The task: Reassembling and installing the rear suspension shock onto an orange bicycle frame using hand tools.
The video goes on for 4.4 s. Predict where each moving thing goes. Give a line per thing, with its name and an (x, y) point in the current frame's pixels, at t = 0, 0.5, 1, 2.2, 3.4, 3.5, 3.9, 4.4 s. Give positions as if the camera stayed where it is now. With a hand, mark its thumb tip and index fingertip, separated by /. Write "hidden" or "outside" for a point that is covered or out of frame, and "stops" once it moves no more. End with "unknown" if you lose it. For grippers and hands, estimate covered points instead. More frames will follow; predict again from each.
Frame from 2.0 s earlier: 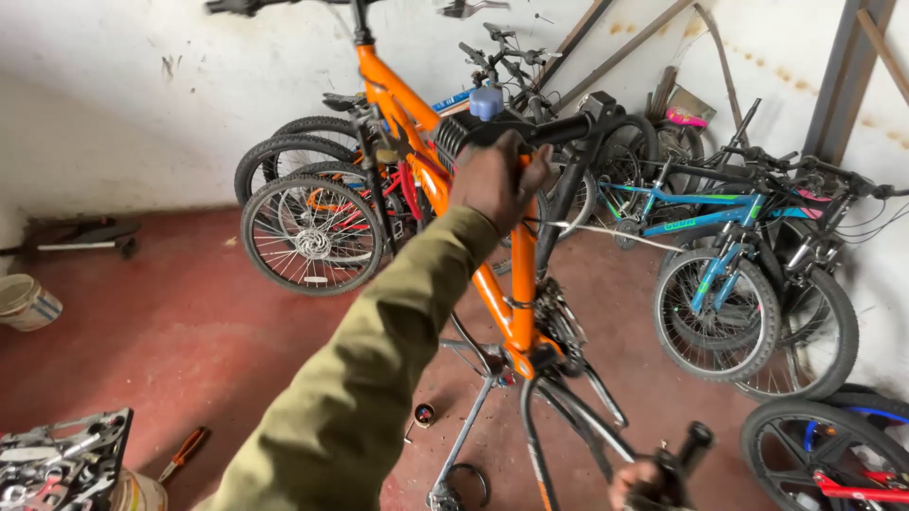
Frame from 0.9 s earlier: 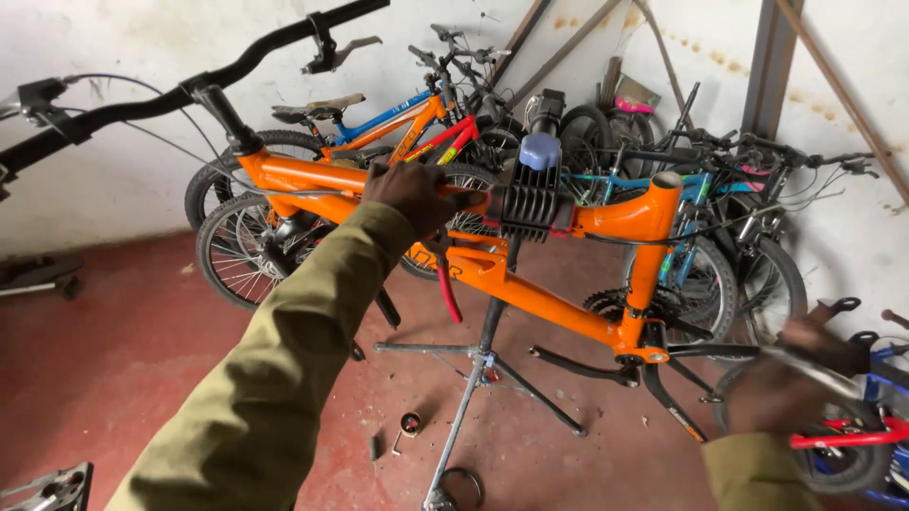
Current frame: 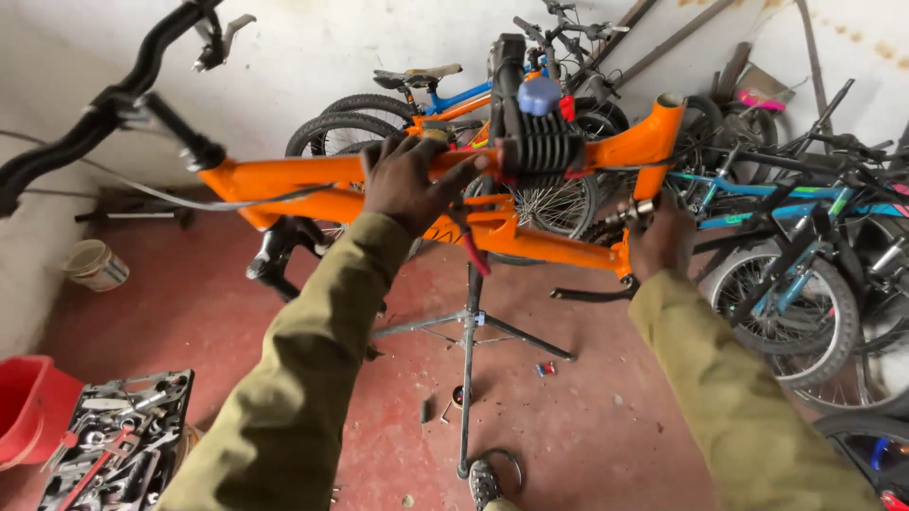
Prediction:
orange bicycle frame: (483, 220) (495, 202) (501, 187) (464, 99) (466, 98) (465, 94) (462, 100) (462, 102)
bicycle repair stand: (476, 284) (488, 264) (496, 252) (468, 183) (462, 193) (462, 191) (464, 198) (464, 198)
crank puller with black handle: (635, 213) (641, 188) (641, 178) (573, 78) (571, 78) (571, 81) (578, 87) (601, 186)
black rear swingarm: (739, 255) (739, 224) (723, 214) (651, 131) stops
black crank arm: (589, 295) (589, 295) (589, 295) (589, 295) (589, 295) (589, 295) (589, 295) (545, 167)
left hand: (484, 162)/(453, 153) (463, 164)/(468, 127) (475, 151)/(481, 116) (439, 52)/(445, 24) (438, 60)/(445, 11) (454, 31)/outside (478, 96)/(468, 99) (572, 150)/(554, 143)
right hand: (633, 211)/(650, 201) (637, 190)/(645, 173) (641, 180)/(646, 163) (572, 83)/(576, 75) (568, 85)/(574, 65) (571, 87)/(576, 65) (575, 93)/(583, 68) (601, 189)/(601, 197)

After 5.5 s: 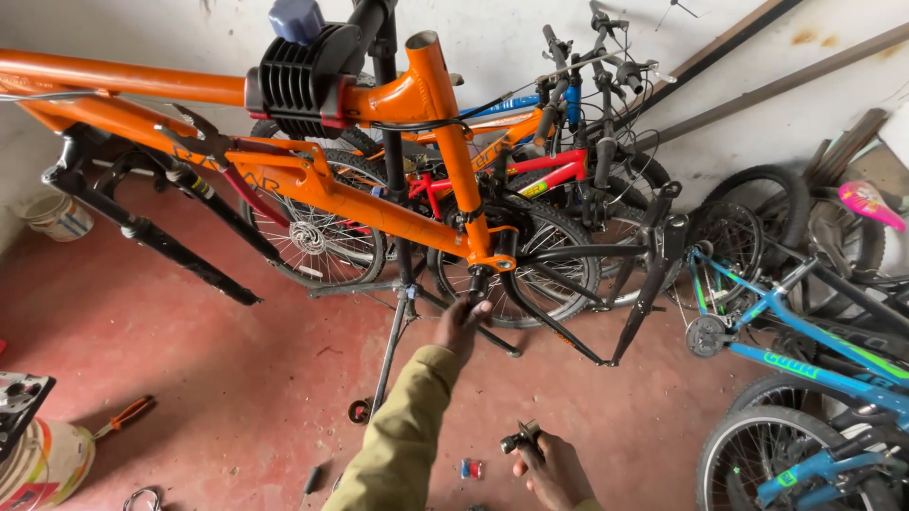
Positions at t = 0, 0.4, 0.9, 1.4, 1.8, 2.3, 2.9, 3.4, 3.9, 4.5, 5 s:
crank puller with black handle: (525, 444) (531, 454) (513, 456) (511, 454) (515, 451) (512, 446) (518, 439) (504, 410) (366, 375) (331, 351) (317, 332)
black crank arm: (476, 295) (458, 292) (507, 307) (535, 309) (481, 288) (430, 292) (476, 280) (473, 311) stops
left hand: (487, 305)/(485, 314) (463, 298)/(449, 293) (438, 329)/(446, 357) (475, 270)/(479, 282) (475, 290)/(482, 278) (498, 278)/(469, 277) (483, 271)/(479, 274) (467, 327)/(457, 350) (361, 359)/(373, 349) (328, 323)/(334, 321) (325, 305)/(332, 305)
right hand: (524, 441)/(508, 458) (530, 453)/(526, 473) (509, 451)/(500, 450) (510, 458)/(508, 477) (515, 455)/(520, 476) (512, 452)/(524, 468) (515, 434)/(519, 467) (502, 409)/(493, 406) (376, 394)/(364, 366) (337, 375)/(327, 349) (307, 354)/(301, 326)

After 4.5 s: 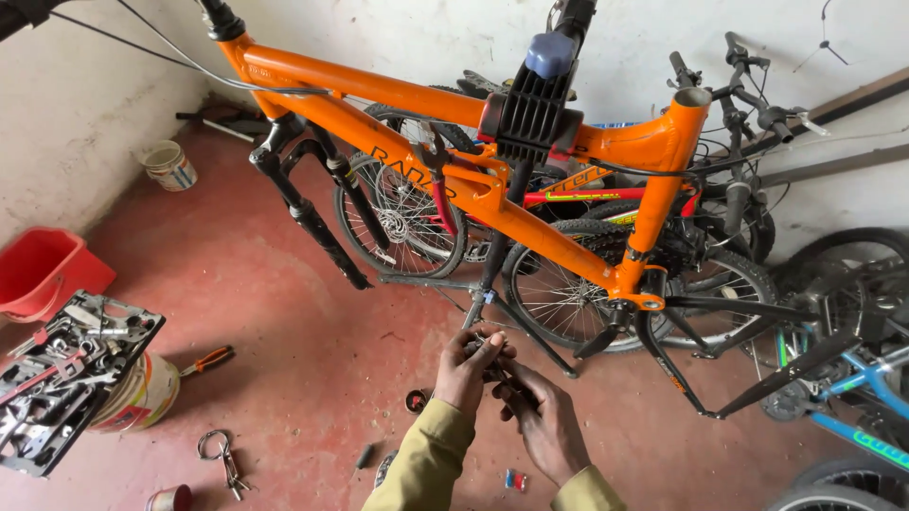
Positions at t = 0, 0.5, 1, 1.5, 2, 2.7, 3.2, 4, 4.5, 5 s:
crank puller with black handle: (497, 363) (484, 344) (483, 358) (435, 465) outside outside outside outside outside outside
left hand: (499, 336)/(498, 334) (489, 316)/(490, 315) (483, 340)/(486, 336) (427, 456)/(429, 442) outside outside outside outside outside outside
right hand: (504, 388)/(492, 360) (484, 364)/(473, 334) (498, 360)/(482, 373) (458, 472)/(454, 476) outside outside outside outside outside outside

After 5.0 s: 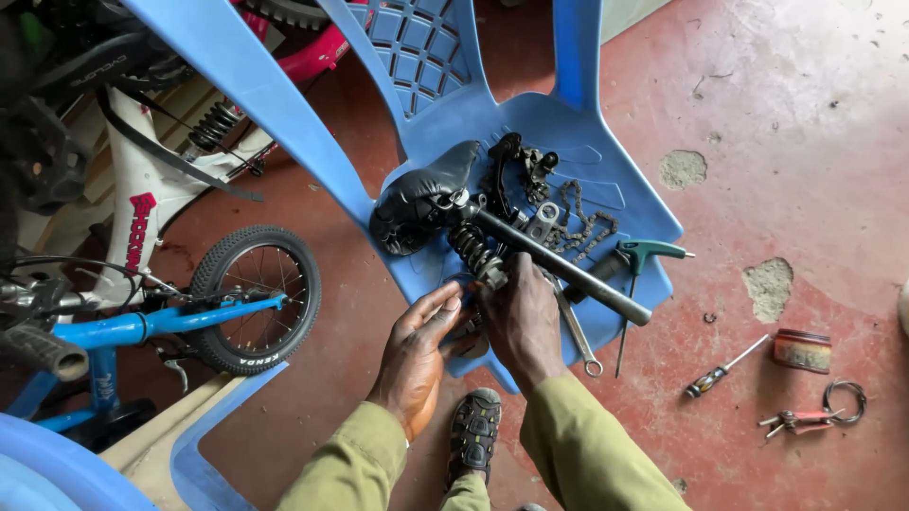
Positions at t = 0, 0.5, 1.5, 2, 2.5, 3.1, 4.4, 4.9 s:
coil-spring rear shock: (476, 253) (451, 270) (451, 295) (499, 313) (578, 344) hidden hidden hidden
teal T-handle hex key: (642, 254) (642, 254) (642, 254) (693, 294) (787, 306) hidden hidden hidden
left hand: (461, 300)/(461, 280) (450, 264)/(457, 278) (438, 306)/(471, 296) (508, 342)/(519, 285) (660, 388)/(643, 377) unknown
right hand: (476, 288)/(505, 279) (438, 305)/(459, 308) (602, 319)/(624, 300) (662, 348)/(681, 334) (757, 338)/(689, 299) unknown

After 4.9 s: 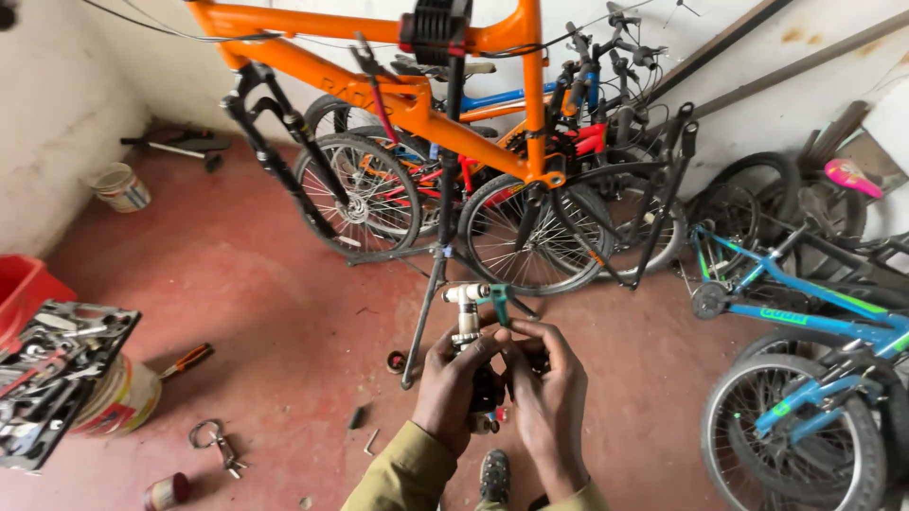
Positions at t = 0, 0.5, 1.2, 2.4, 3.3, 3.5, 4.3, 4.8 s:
coil-spring rear shock: (476, 362) (558, 267) (509, 173) (510, 162) (480, 139) (481, 144) (473, 146) (461, 154)
teal T-handle hex key: (500, 299) (553, 228) (514, 138) (521, 142) (497, 121) (494, 120) (475, 108) (460, 110)
black rear swingarm: (632, 206) (632, 206) (632, 206) (651, 189) (647, 98) (643, 82) (646, 73) (612, 69)
left hand: (506, 333)/(507, 314) (567, 240)/(565, 240) (523, 150)/(520, 160) (532, 154)/(521, 152) (502, 135)/(495, 135) (502, 134)/(495, 139) (489, 118)/(480, 128) (463, 125)/(466, 129)
right hand: (506, 340)/(507, 329) (571, 255)/(569, 256) (670, 137)/(723, 128) (652, 165)/(662, 191) (632, 100)/(636, 107) (625, 87)/(626, 99) (568, 93)/(577, 57) (491, 138)/(494, 148)

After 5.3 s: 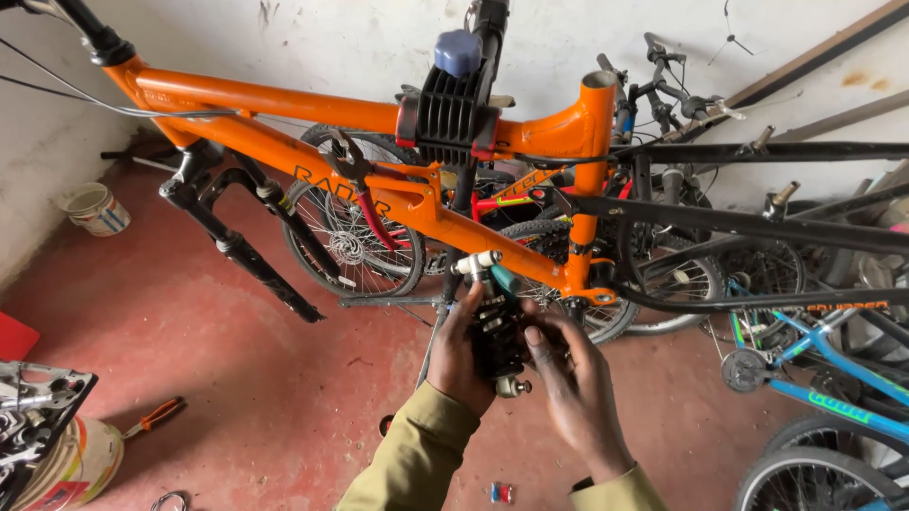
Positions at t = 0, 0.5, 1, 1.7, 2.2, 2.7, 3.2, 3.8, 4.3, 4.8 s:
coil-spring rear shock: (496, 329) (492, 326) (500, 325) (496, 393) (516, 391) (495, 378) (498, 380) stops
teal T-handle hex key: (501, 278) (624, 353) (608, 342) (542, 300) (584, 304) (525, 344) (524, 340) (498, 415) (473, 484) (473, 478)
left hand: (478, 286)/(508, 295) (460, 289)/(494, 289) (496, 327)/(512, 291) (522, 379)/(538, 324) (526, 363)/(535, 315) (472, 311)/(516, 314) (474, 312)/(518, 330) (496, 319)/(514, 343) (487, 318)/(501, 343) (484, 331)/(525, 318)
right hand: (531, 336)/(524, 309) (573, 343)/(538, 353) (560, 344)/(548, 346) (552, 341)/(529, 340) (568, 329)/(567, 359) (531, 367)/(531, 348) (532, 356)/(527, 344) (519, 337)/(511, 319) (516, 337)/(512, 321) (522, 338)/(520, 353)

